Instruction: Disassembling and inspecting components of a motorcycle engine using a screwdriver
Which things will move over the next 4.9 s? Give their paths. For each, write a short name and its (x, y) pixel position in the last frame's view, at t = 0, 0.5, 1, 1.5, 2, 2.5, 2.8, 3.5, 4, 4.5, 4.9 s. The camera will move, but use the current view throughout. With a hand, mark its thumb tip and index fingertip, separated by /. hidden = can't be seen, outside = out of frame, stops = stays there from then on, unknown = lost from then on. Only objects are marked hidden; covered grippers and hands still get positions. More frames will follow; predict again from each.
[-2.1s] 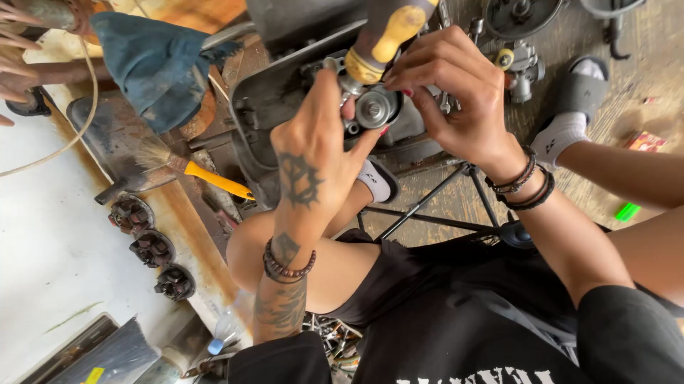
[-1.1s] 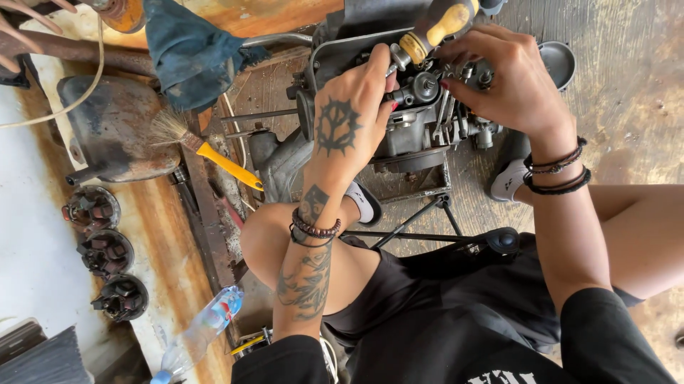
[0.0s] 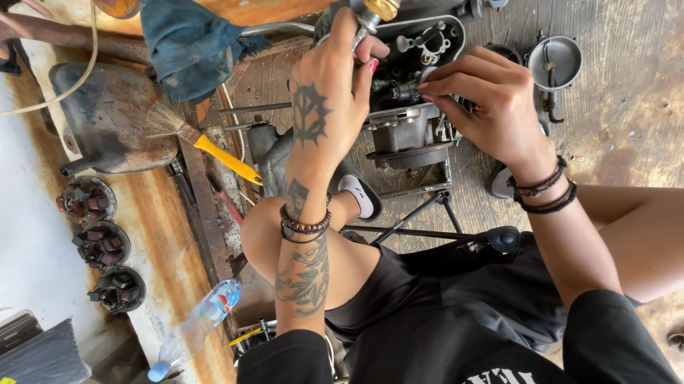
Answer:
yellow and black screwdriver: (379, 7) (369, 29) (378, 32) (371, 30) outside outside outside outside outside outside (424, 4)
left hand: (359, 57)/(360, 55) (352, 61)/(365, 44) (370, 70)/(381, 55) (365, 73)/(364, 57) (372, 40)/(362, 42) (396, 22)/outside (393, 31)/(373, 10) (387, 51)/(355, 44) (388, 62)/(366, 31) (405, 77)/(386, 47) (409, 71)/(396, 46)
right hand: (419, 91)/(423, 94) (433, 83)/(425, 77) (412, 103)/(429, 64) (410, 96)/(417, 90) (405, 93)/(417, 80) (416, 98)/(408, 79) (421, 103)/(415, 81) (416, 105)/(404, 90) (415, 102)/(414, 95) (428, 98)/(425, 89) (478, 68)/(481, 64)

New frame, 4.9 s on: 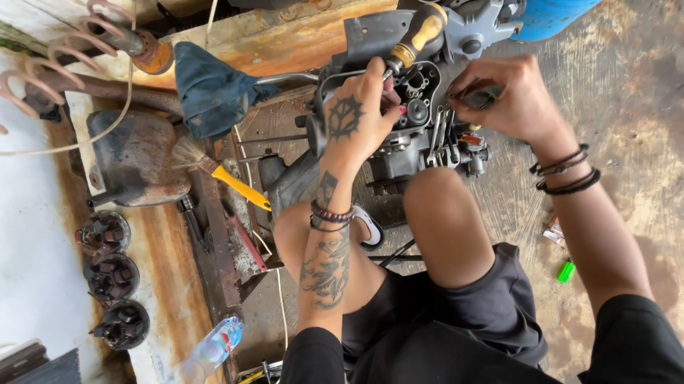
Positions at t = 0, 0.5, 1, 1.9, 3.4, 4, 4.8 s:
yellow and black screwdriver: (405, 53) outside outside (418, 27) (422, 56) stops
left hand: (398, 104)/(386, 84) (419, 3)/(423, 36) outside/(443, 7) (432, 97)/(408, 56) (415, 125)/(399, 84) stops
right hand: (453, 99)/(454, 96) (439, 97)/(444, 93) (441, 93)/(450, 97) (435, 98)/(437, 85) (429, 97)/(429, 92) (434, 93)/(435, 90) (438, 94)/(431, 89)

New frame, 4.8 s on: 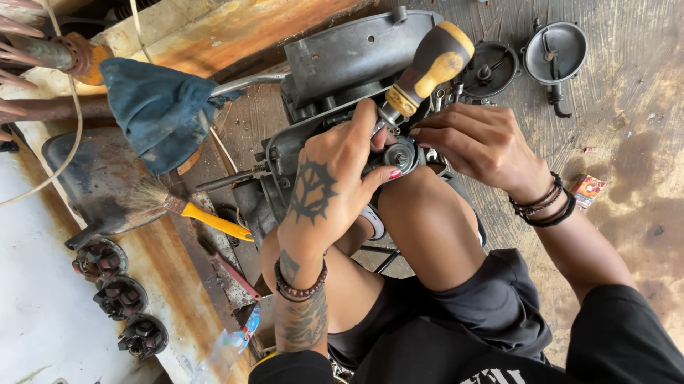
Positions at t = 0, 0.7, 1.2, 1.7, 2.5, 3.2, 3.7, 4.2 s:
right hand: (427, 146)/(418, 133) (413, 141)/(432, 140) (420, 139)/(420, 132) (422, 136)/(420, 134) (410, 149)/(424, 135) (416, 142)/(410, 140) (410, 149)/(428, 138) (406, 146)/(420, 125)

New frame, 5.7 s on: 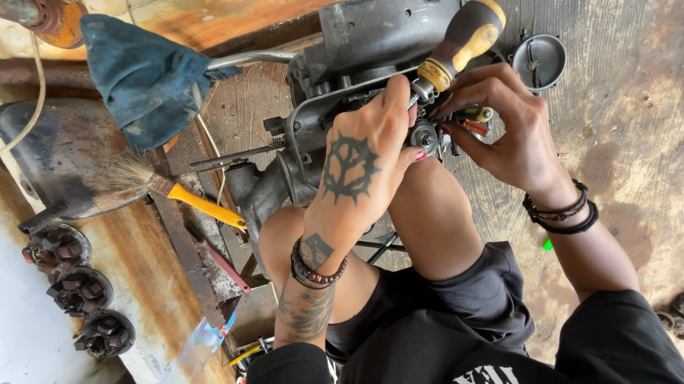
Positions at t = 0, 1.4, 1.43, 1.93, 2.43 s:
yellow and black screwdriver: (437, 73) (545, 96) (563, 94) (569, 92) (558, 92)
left hand: (420, 148)/(401, 115) (480, 123)/(486, 114) (489, 121)/(503, 112) (517, 108)/(521, 109) (509, 106)/(511, 106)
right hand: (440, 120)/(447, 108) (667, 70)/(657, 11) outside/(636, 40) (661, 65)/(599, 79) (647, 77)/(606, 76)

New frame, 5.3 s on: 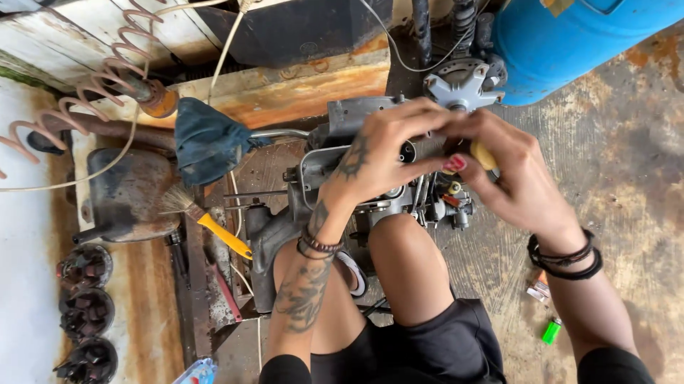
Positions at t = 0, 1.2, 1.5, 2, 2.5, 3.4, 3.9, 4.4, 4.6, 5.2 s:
yellow and black screwdriver: (473, 150) (458, 154) (456, 156) (446, 154) (450, 160) (446, 149) (453, 152) (456, 156) (452, 160) (461, 145)
left hand: (455, 161)/(464, 116) (454, 171)/(460, 144) (455, 178)/(463, 144) (443, 175)/(449, 139) (439, 172)/(441, 155) (436, 168)/(421, 154) (440, 171)/(425, 153) (440, 174)/(428, 160) (440, 174)/(427, 164) (440, 170)/(420, 156)
right hand: (459, 156)/(461, 144) (472, 164)/(471, 141) (461, 170)/(452, 136) (460, 178)/(457, 140) (460, 176)/(452, 126) (442, 167)/(457, 109) (443, 160)/(461, 128) (447, 149)/(455, 115) (434, 171)/(433, 107) (432, 143)/(452, 89)

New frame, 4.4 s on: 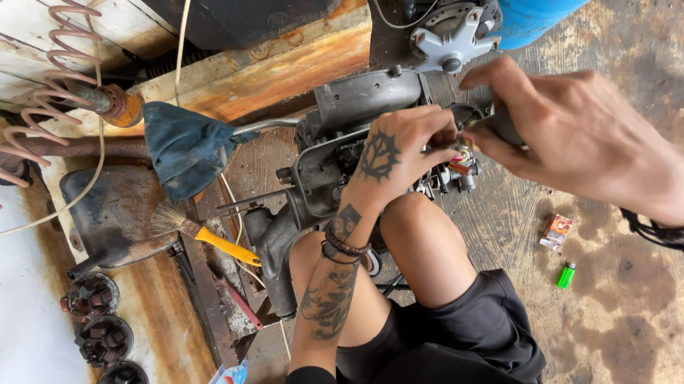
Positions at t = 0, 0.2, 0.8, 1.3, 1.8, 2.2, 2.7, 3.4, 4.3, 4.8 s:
yellow and black screwdriver: (483, 130) (482, 138) (491, 118) (460, 125) (416, 156) (419, 147) (385, 142) (527, 115) (524, 127) (508, 132)
left hand: (462, 152)/(448, 138) (463, 152)/(447, 143) (462, 148)/(438, 136) (458, 141)/(430, 136) (444, 141)/(437, 145) (448, 137)/(443, 135) (425, 133)/(416, 117) (459, 132)/(455, 92) (395, 106)/(394, 99) (400, 116)/(395, 108)
right hand: (474, 126)/(481, 84) (467, 158)/(460, 81) (460, 124)/(477, 52) (558, 100)/(527, 62) (436, 154)/(422, 140) (425, 151)/(417, 143) (478, 122)/(482, 112) (564, 111)/(579, 75) (558, 115)/(560, 121) (531, 124)/(566, 110)

